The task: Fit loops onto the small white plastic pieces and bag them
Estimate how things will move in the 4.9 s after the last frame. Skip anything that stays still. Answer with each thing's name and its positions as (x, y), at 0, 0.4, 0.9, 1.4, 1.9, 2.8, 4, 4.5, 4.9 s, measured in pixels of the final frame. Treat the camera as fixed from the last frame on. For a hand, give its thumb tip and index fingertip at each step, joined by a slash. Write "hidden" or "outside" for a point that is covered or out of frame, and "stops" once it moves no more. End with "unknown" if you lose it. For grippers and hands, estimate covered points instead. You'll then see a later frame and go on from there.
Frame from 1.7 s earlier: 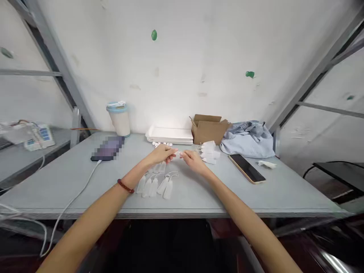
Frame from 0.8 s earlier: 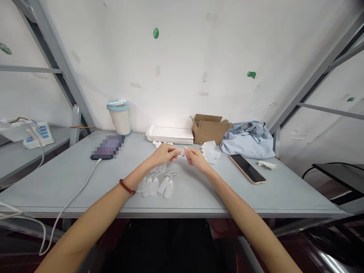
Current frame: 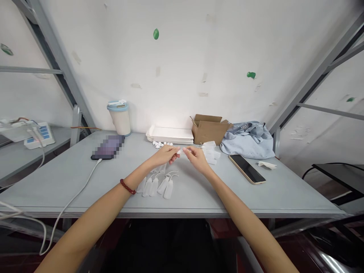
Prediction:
small translucent plastic bottle: (183, 152) (182, 152) (200, 140) (209, 144) (208, 145) hidden hidden hidden hidden
small translucent plastic bottle: (169, 190) (169, 190) (169, 190) (169, 190) (169, 190) (176, 189) (177, 156) stops
small white plastic cap: hidden hidden hidden hidden hidden (168, 148) (176, 148) (175, 148) (173, 151)
left hand: (183, 148)/(175, 158) (183, 151)/(175, 160) (161, 143)/(162, 144) (156, 147)/(160, 146) (156, 149)/(160, 149) (167, 150)/(172, 146) (179, 149)/(178, 146) (178, 149)/(175, 147) (180, 150)/(174, 152)
right hand: (183, 148)/(185, 156) (182, 149)/(185, 157) (201, 137)/(200, 143) (209, 144)/(208, 145) (208, 147)/(208, 146) (173, 192)/(171, 194) (181, 164)/(182, 163) (183, 157)/(183, 158) (184, 156)/(183, 157)

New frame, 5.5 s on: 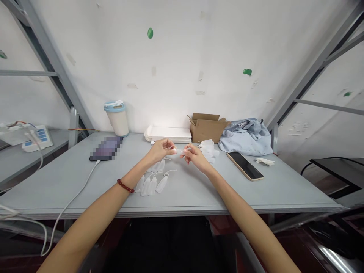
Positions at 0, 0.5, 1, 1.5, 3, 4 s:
small translucent plastic bottle: (180, 152) (180, 152) (179, 152) (181, 151) (182, 151) (208, 144)
small white plastic cap: (175, 151) (175, 151) (174, 151) (176, 150) (177, 150) (202, 143)
left hand: (179, 153)/(173, 148) (180, 149)/(175, 155) (179, 147)/(175, 155) (180, 150)/(177, 152) (181, 151)/(179, 154) (154, 147)/(160, 145)
right hand: (182, 149)/(185, 151) (182, 151)/(185, 151) (182, 151)/(185, 150) (184, 146)/(186, 149) (183, 146)/(189, 154) (211, 144)/(210, 142)

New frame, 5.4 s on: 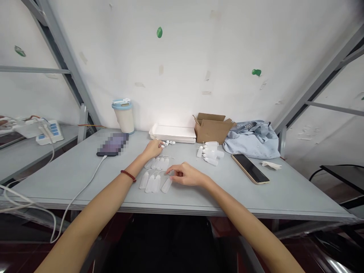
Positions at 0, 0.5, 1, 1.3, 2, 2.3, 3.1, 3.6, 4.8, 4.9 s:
small translucent plastic bottle: (167, 185) (168, 186) (171, 186) (178, 172) (178, 159) (179, 159) (178, 158) (177, 156) stops
left hand: (160, 147)/(164, 145) (165, 145)/(163, 146) (178, 176)/(168, 175) (174, 176)/(166, 177) (182, 157)/(173, 161) (183, 156)/(176, 160) (181, 160)/(181, 162) (176, 151)/(176, 145) (172, 151)/(176, 147) (173, 150)/(176, 147)
right hand: (171, 178)/(166, 176) (171, 173)/(172, 174) (177, 169)/(177, 170) (179, 163)/(178, 165) (185, 156)/(181, 156) (185, 153)/(182, 156) (180, 157)/(179, 157) (181, 157)/(178, 156) (180, 160)/(176, 152) (179, 160)/(176, 152)

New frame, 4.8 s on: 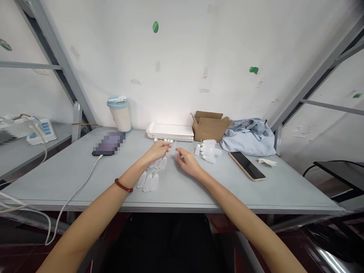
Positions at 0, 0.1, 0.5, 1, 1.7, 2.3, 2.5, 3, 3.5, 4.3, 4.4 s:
small translucent plastic bottle: (173, 154) (173, 154) (174, 153) (176, 153) (176, 154) (179, 151) (178, 150) (180, 150) stops
small white plastic cap: (170, 145) (171, 145) (171, 147) (173, 149) (176, 150) (175, 148) (175, 147) (176, 149) stops
left hand: (169, 149)/(174, 146) (170, 148)/(174, 146) (176, 150)/(174, 148) (175, 151)/(177, 149) (178, 151)/(178, 151) (178, 150)/(177, 148) (178, 146)/(177, 147) (180, 149)/(179, 152) (180, 146)/(176, 156) (182, 149)/(180, 151) (181, 146)/(179, 152)
right hand: (178, 158)/(173, 150) (176, 158)/(173, 151) (180, 156)/(173, 151) (180, 157)/(174, 157) (176, 158)/(175, 157) (181, 150)/(178, 148) (180, 148)/(180, 149) (182, 147)/(181, 149) stops

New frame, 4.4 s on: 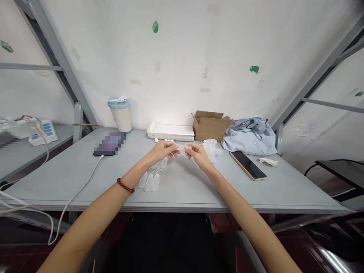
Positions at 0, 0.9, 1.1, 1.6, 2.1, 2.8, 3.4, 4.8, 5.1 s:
small translucent plastic bottle: (183, 149) (184, 150) (184, 150) (183, 152) (190, 145) (206, 142) hidden hidden hidden
small translucent plastic bottle: (164, 163) (164, 163) (164, 163) (164, 163) (164, 163) (164, 163) (164, 162) (175, 152) (178, 151)
small white plastic cap: (178, 149) (179, 150) (179, 150) (180, 151) (184, 144) (201, 141) hidden hidden hidden
small white plastic cap: hidden hidden hidden hidden hidden hidden (158, 144) (174, 145) (175, 146)
left hand: (182, 146)/(180, 152) (181, 150)/(175, 157) (182, 151)/(171, 157) (181, 150)/(176, 158) (176, 144)/(174, 150) (154, 145)/(162, 142) (156, 145)/(162, 143) (176, 146)/(176, 145) (176, 147)/(175, 144)
right hand: (185, 146)/(182, 149) (185, 144)/(189, 152) (185, 144)/(192, 153) (182, 147)/(183, 155) (190, 140)/(191, 150) (202, 141)/(203, 140) (162, 170)/(161, 162) (178, 154)/(179, 155) (180, 150)/(184, 150)

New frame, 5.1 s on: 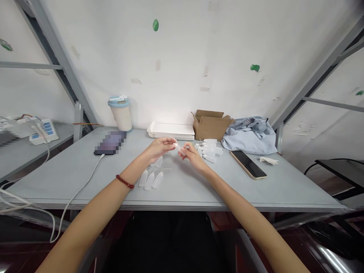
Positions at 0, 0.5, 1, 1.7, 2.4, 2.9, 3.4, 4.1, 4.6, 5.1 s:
small translucent plastic bottle: (179, 149) (179, 150) (178, 151) (179, 151) (180, 151) (180, 150) (181, 149) (181, 150) (183, 149) (200, 140)
small white plastic cap: (175, 145) (176, 147) (174, 148) (175, 149) (176, 150) (176, 149) (177, 147) (178, 149) (179, 148) (195, 138)
left hand: (176, 146)/(176, 143) (178, 146)/(178, 147) (180, 148)/(173, 153) (181, 148)/(177, 155) (181, 147)/(176, 155) (180, 146)/(176, 153) (180, 148)/(178, 151) (182, 146)/(177, 154) (180, 147)/(177, 152) (158, 144)/(165, 142)
right hand: (181, 149)/(184, 149) (181, 147)/(185, 148) (180, 150)/(183, 151) (181, 148)/(185, 149) (181, 147)/(185, 149) (180, 148)/(182, 148) (183, 146)/(186, 155) (182, 147)/(185, 155) (183, 145)/(186, 154) (199, 141)/(199, 138)

